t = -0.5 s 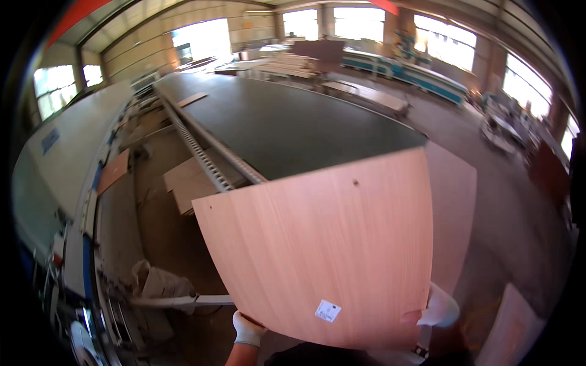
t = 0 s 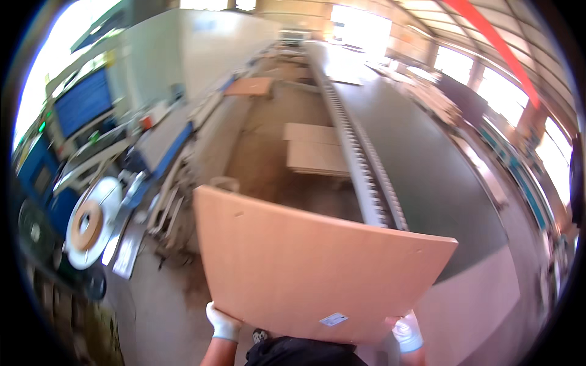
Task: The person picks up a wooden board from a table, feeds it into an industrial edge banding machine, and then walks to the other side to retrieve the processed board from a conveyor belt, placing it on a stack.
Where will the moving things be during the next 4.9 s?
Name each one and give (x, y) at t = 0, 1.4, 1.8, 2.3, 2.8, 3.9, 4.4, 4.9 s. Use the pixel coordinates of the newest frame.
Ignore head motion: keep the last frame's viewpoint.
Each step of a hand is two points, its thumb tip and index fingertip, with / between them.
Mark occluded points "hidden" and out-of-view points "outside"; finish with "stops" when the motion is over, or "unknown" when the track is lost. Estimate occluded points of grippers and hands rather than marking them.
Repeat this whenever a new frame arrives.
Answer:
square wooden board with white label: (316, 274) (168, 277) (166, 259) (175, 228) (183, 202) hidden hidden hidden
left hand: (218, 297)/(227, 284) (196, 323)/(208, 319) (183, 303)/(196, 300) (188, 264)/(202, 263) (172, 234)/(185, 233) (289, 340)/(283, 341) outside outside
right hand: (385, 320)/(390, 298) (229, 292)/(223, 289) (295, 319)/(289, 322) (337, 347)/(335, 346) outside unknown

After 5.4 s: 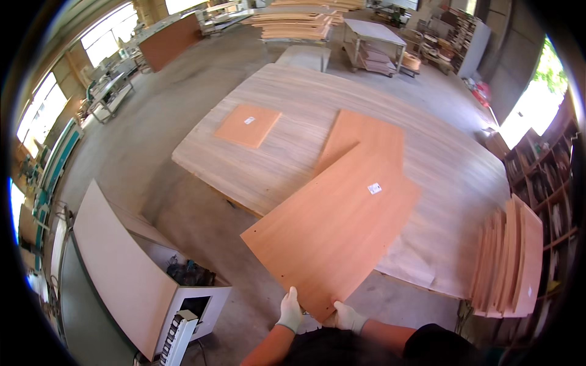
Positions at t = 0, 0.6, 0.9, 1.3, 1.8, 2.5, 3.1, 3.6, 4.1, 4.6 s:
long rectangular wooden board with white label: (334, 224) (275, 273) (218, 316) outside hidden outside hidden hidden hidden hidden
left hand: (293, 286)/(304, 285) (222, 326)/(232, 325) outside outside outside (424, 357)/(417, 356) outside outside outside outside
right hand: (331, 298)/(320, 298) (379, 228)/(369, 230) (334, 209)/(321, 213) (202, 266)/(193, 275) outside outside outside outside outside (163, 345)/(159, 342)

